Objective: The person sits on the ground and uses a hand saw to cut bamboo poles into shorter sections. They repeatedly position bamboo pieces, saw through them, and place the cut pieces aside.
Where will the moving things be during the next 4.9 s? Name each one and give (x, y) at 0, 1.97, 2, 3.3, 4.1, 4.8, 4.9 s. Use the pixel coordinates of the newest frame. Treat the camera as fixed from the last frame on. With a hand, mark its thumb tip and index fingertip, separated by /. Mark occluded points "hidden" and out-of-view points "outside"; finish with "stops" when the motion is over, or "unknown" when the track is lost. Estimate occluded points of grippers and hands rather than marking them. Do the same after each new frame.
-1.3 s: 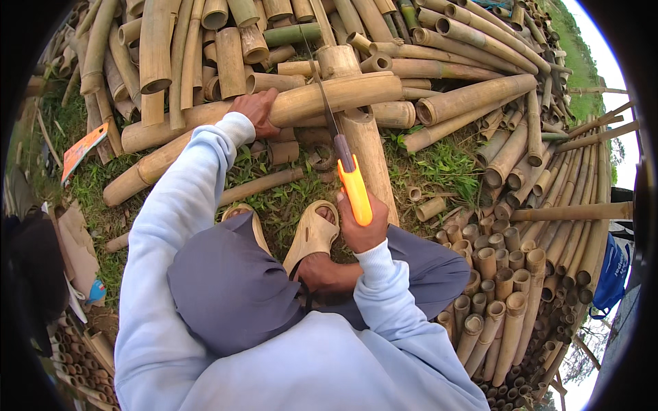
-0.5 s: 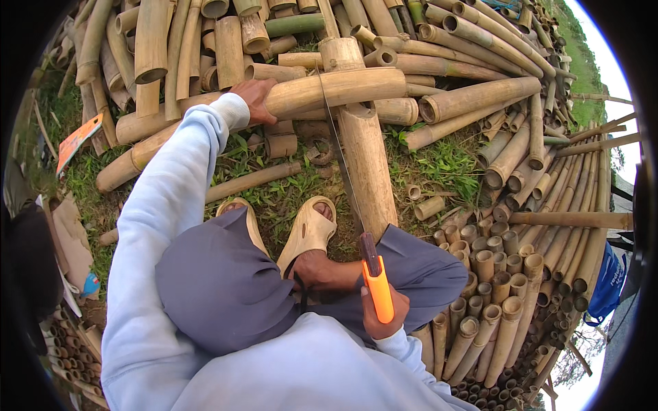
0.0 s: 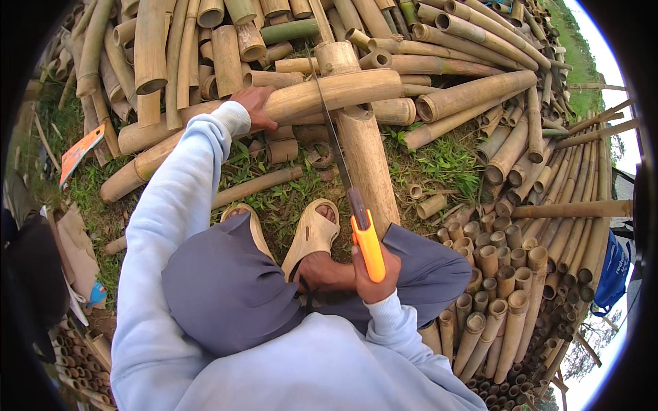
hand saw with orange handle: (351, 185) (351, 203) (349, 188) (356, 212) (352, 201) (390, 175) (457, 167)
right hand: (352, 240)/(355, 233) (351, 253)/(356, 242) (350, 243)/(353, 233) (360, 271)/(364, 268) (357, 261)/(360, 255) (378, 256)/(383, 246) (405, 264)/(411, 252)

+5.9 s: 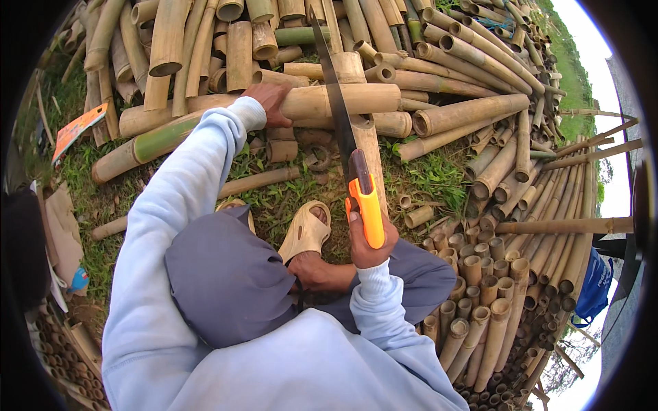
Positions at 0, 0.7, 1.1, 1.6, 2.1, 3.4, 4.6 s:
hand saw with orange handle: (352, 149) (342, 145) (342, 145) (346, 170) (343, 189) (334, 126) (442, 183)
bamboo pole with green patch: (236, 113) (237, 114) (237, 114) (240, 109) (238, 113) (242, 110) (252, 108)
right hand: (356, 214)/(362, 195) (344, 215)/(347, 212) (343, 211)/(345, 204) (348, 241)/(351, 229) (341, 241)/(344, 226) (332, 198)/(335, 194) (418, 195)/(422, 201)

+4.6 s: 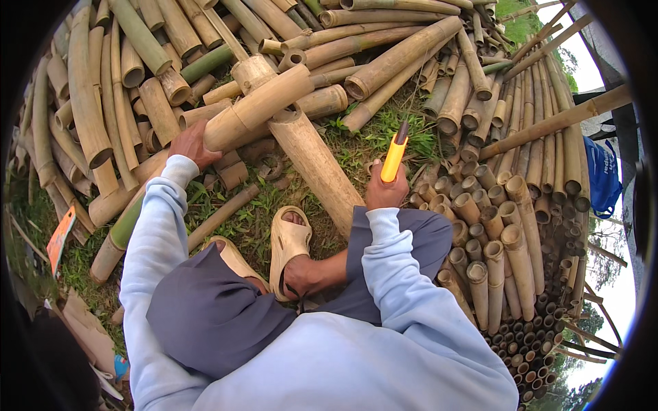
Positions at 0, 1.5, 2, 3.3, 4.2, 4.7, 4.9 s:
hand saw with orange handle: (399, 139) (373, 154) stops
bamboo pole with green patch: (190, 151) (163, 198) (159, 217) (541, 322) (443, 321) (445, 314) (454, 327)
short tan bamboo section: hidden (351, 115) outside hidden hidden hidden hidden
left hand: (217, 152)/(209, 126) (228, 168)/(216, 139) (232, 192)/(219, 155) (496, 86)/(524, 34) (252, 94)/(265, 53) (229, 104)/(252, 62) (249, 105)/(255, 91)
right hand: (376, 162)/(383, 165) (376, 100)/(378, 116) outside (547, 296)/(543, 281) (466, 323)/(456, 328) (462, 320)/(456, 332) (474, 321)/(479, 335)

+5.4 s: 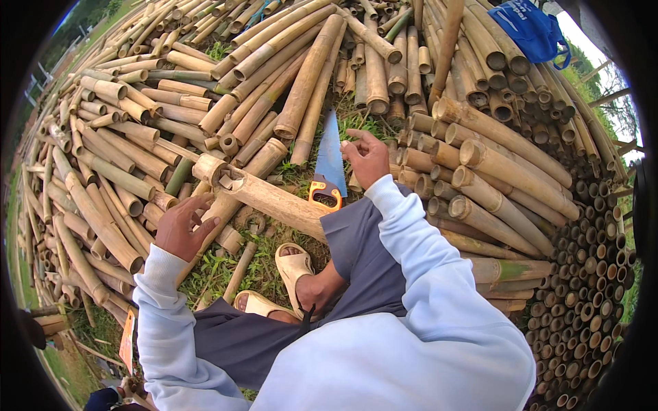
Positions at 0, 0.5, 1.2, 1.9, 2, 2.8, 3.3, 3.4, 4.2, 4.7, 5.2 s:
long tan bamboo pole: (318, 98) (318, 94) (315, 92) (278, 157) (286, 151) (260, 213) (234, 245) (235, 243) (214, 257) (210, 261) (204, 267)
thin bamboo stick: (233, 283) (233, 283) (233, 283) (233, 283) (233, 283) (233, 283) (233, 283) (233, 283) (233, 283) (223, 322) (204, 323)
left hand: (215, 222)/(208, 197) (205, 243)/(193, 215) (211, 228)/(202, 200) (272, 201)/(245, 189) (276, 203)/(249, 192) (194, 318)/(179, 301) (197, 329)/(174, 308) (207, 322)/(182, 301) (200, 304)/(182, 294) (235, 310)/(226, 302) (223, 306)/(215, 294)
right hand: (343, 145)/(346, 135) (290, 158)/(313, 154) (305, 134)/(309, 141) (230, 250)/(232, 244) (229, 254)/(231, 246) (286, 183)/(295, 190) (276, 207)/(275, 190) (278, 209)/(270, 187) (261, 199)/(235, 189) (258, 204)/(228, 197) (254, 252)/(231, 249)

